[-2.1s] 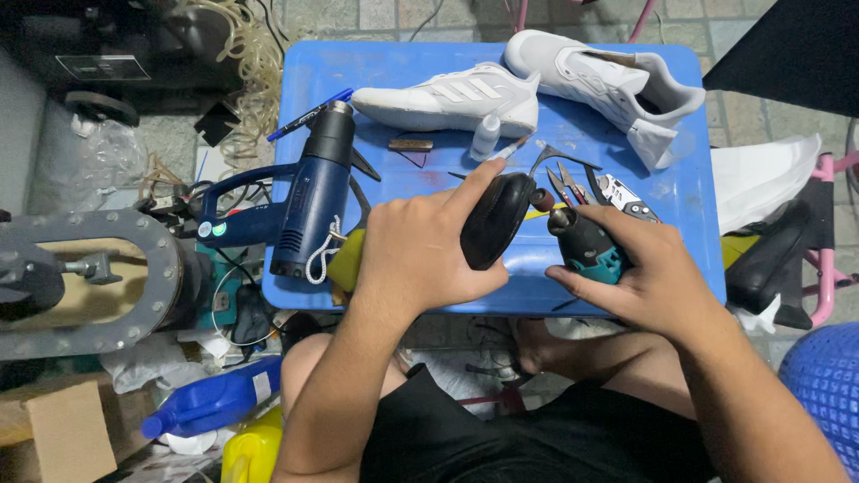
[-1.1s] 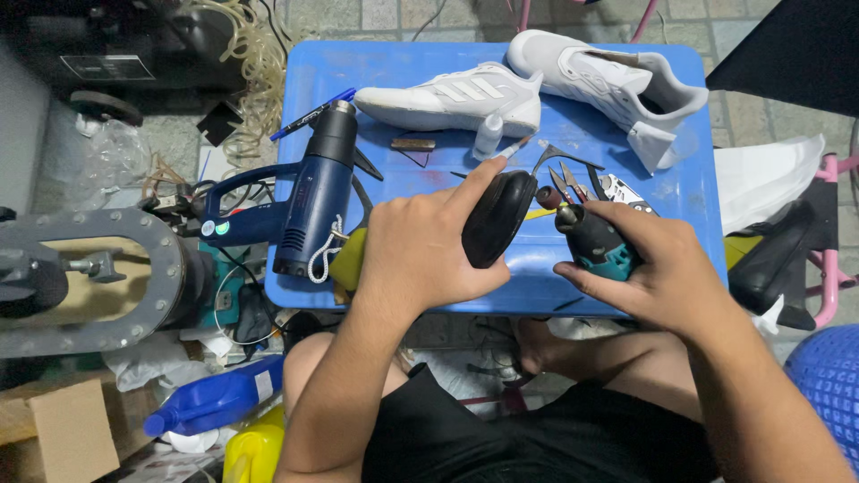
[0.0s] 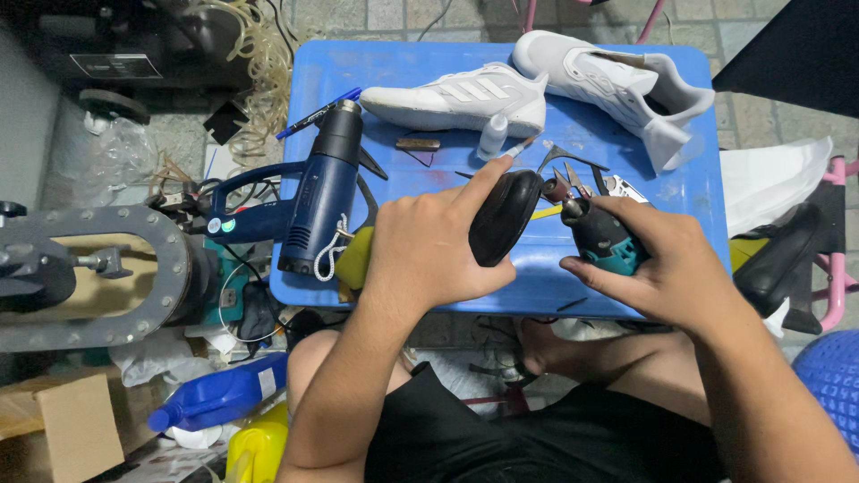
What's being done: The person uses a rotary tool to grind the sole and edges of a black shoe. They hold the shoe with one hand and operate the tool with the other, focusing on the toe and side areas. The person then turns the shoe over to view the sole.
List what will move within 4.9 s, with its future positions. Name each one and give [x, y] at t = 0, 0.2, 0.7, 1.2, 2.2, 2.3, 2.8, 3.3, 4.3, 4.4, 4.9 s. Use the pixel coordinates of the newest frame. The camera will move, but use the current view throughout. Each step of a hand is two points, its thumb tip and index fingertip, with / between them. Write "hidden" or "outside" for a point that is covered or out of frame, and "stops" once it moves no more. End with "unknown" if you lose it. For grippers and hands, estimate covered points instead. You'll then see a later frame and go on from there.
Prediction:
black shoe with yellow-green collar: [486, 228] [485, 228] [485, 228] [484, 230] [464, 247] [464, 250] [456, 272] [464, 290] [452, 296] stops
teal and black rotary tool: [608, 244] [602, 251] [605, 249] [607, 248] [626, 263] [619, 268] [602, 287] [586, 304] [576, 304] stops
left hand: [509, 265]/[507, 153] [508, 264]/[506, 154] [509, 264]/[507, 153] [507, 265]/[508, 154] [512, 274]/[519, 196] [510, 272]/[518, 203] [502, 291]/[504, 226] [479, 306]/[479, 243] [470, 315]/[460, 255] stops
right hand: [572, 273]/[586, 203] [569, 278]/[582, 212] [571, 274]/[583, 207] [574, 273]/[588, 203] [592, 277]/[608, 233] [587, 281]/[607, 230] [587, 298]/[597, 244] [571, 324]/[570, 270] [557, 324]/[558, 266] stops

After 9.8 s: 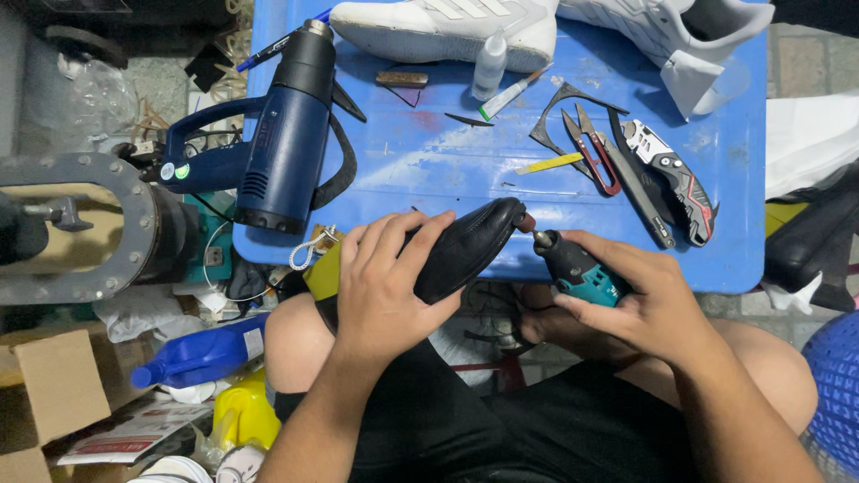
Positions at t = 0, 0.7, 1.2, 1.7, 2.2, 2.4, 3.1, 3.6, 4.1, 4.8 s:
teal and black rotary tool: [585, 276] [580, 282] [588, 277] [578, 285] [577, 290] [592, 280] [595, 257] [589, 262] [580, 266] [580, 265]
right hand: [566, 304]/[570, 234] [564, 311]/[565, 242] [573, 304]/[576, 234] [562, 312]/[563, 243] [563, 318]/[562, 248] [574, 310]/[577, 238] [575, 287]/[583, 213] [568, 290]/[571, 218] [559, 296]/[560, 223] [559, 295]/[559, 223]

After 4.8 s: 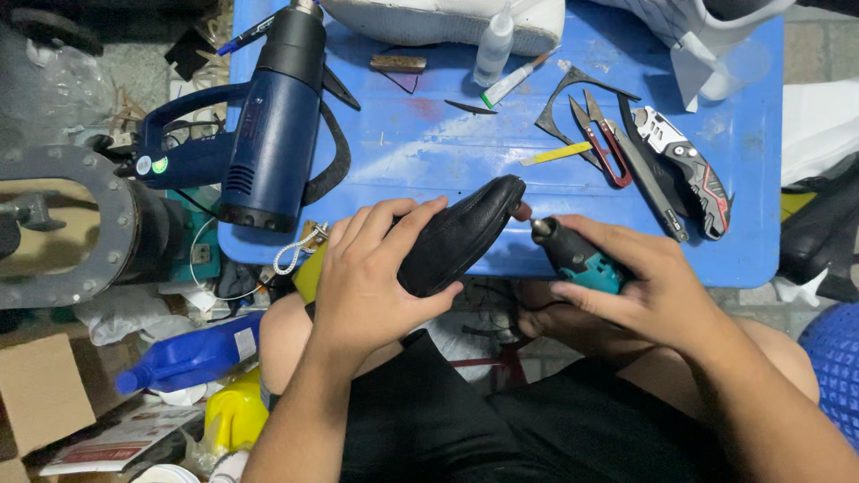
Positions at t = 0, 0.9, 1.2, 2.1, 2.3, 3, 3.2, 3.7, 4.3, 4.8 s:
teal and black rotary tool: [584, 263] [582, 262] [578, 271] [585, 261] [579, 264] [587, 256] [579, 254] [570, 261] [564, 269] [583, 251]
left hand: [452, 289]/[442, 201] [453, 291]/[442, 201] [453, 290]/[442, 200] [455, 285]/[439, 198] [454, 285]/[438, 197] [457, 279]/[432, 195] [458, 282]/[432, 194] [459, 280]/[431, 195] [459, 279]/[430, 196] [465, 276]/[433, 191]
right hand: [562, 294]/[562, 220] [561, 292]/[565, 219] [557, 305]/[555, 230] [564, 290]/[567, 216] [559, 296]/[561, 220] [560, 285]/[567, 210] [556, 283]/[561, 207] [550, 290]/[550, 216] [548, 301]/[543, 226] [560, 281]/[564, 206]

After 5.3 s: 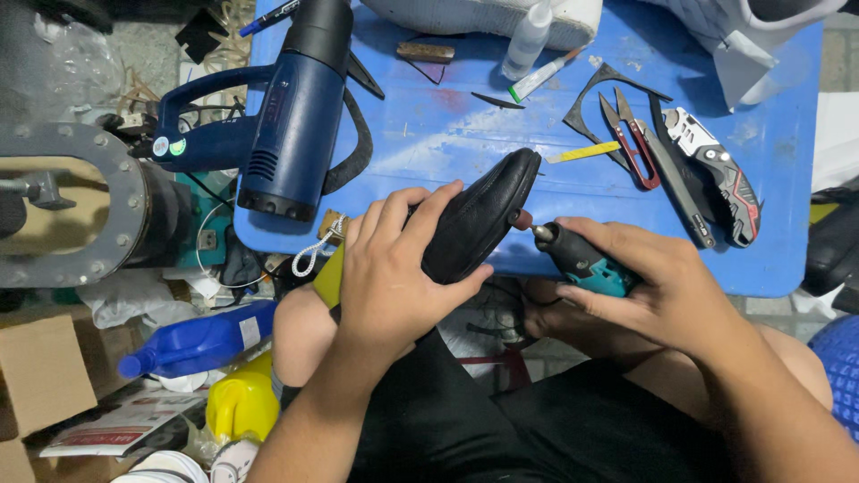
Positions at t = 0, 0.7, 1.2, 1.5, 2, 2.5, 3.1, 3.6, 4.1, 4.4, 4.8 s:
teal and black rotary tool: [591, 267] [593, 270] [600, 250] [601, 255] [599, 258] [602, 251] [604, 251] [609, 245] [594, 274] [611, 244] [595, 261]
right hand: [571, 298]/[570, 223] [572, 299]/[570, 225] [575, 281]/[581, 204] [579, 283]/[584, 209] [577, 289]/[580, 214] [578, 282]/[586, 206] [580, 283]/[586, 205] [580, 277]/[590, 199] [575, 305]/[571, 230] [585, 274]/[594, 196] [573, 295]/[573, 220]

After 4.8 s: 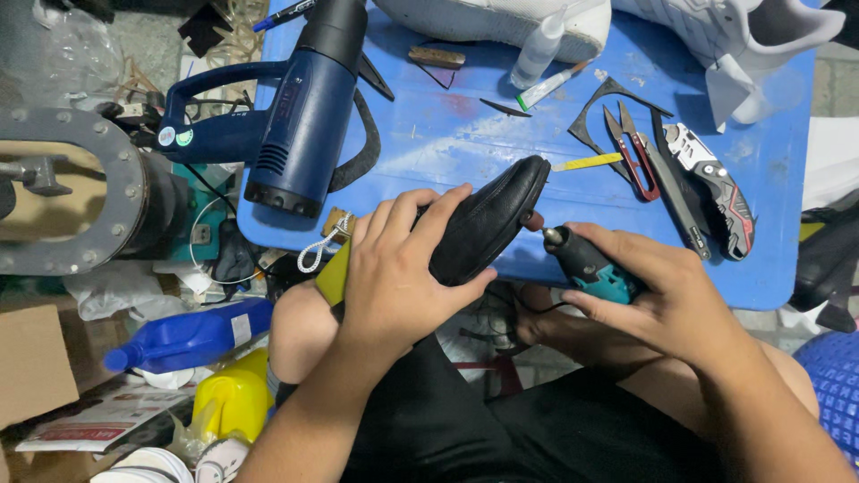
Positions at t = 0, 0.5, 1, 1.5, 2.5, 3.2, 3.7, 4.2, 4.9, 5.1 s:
black shoe with yellow-green collar: [455, 241] [455, 242] [455, 242] [454, 243] [454, 258] [462, 325] [449, 327] [442, 328] [415, 271] [412, 251]
teal and black rotary tool: [597, 271] [601, 269] [603, 268] [596, 273] [657, 270] [619, 279] [605, 284] [594, 283] [595, 279] [581, 266]
left hand: [489, 277]/[467, 188] [489, 279]/[467, 189] [489, 277]/[468, 188] [488, 277]/[466, 188] [481, 290]/[472, 206] [490, 365]/[482, 269] [483, 365]/[476, 272] [477, 363]/[468, 274] [452, 298]/[433, 216] [450, 283]/[431, 199]
right hand: [575, 304]/[577, 230] [576, 302]/[581, 228] [579, 299]/[584, 226] [574, 306]/[577, 230] [608, 292]/[629, 224] [580, 311]/[599, 235] [564, 315]/[580, 241] [554, 314]/[567, 244] [560, 306]/[580, 244] [557, 296]/[580, 227]

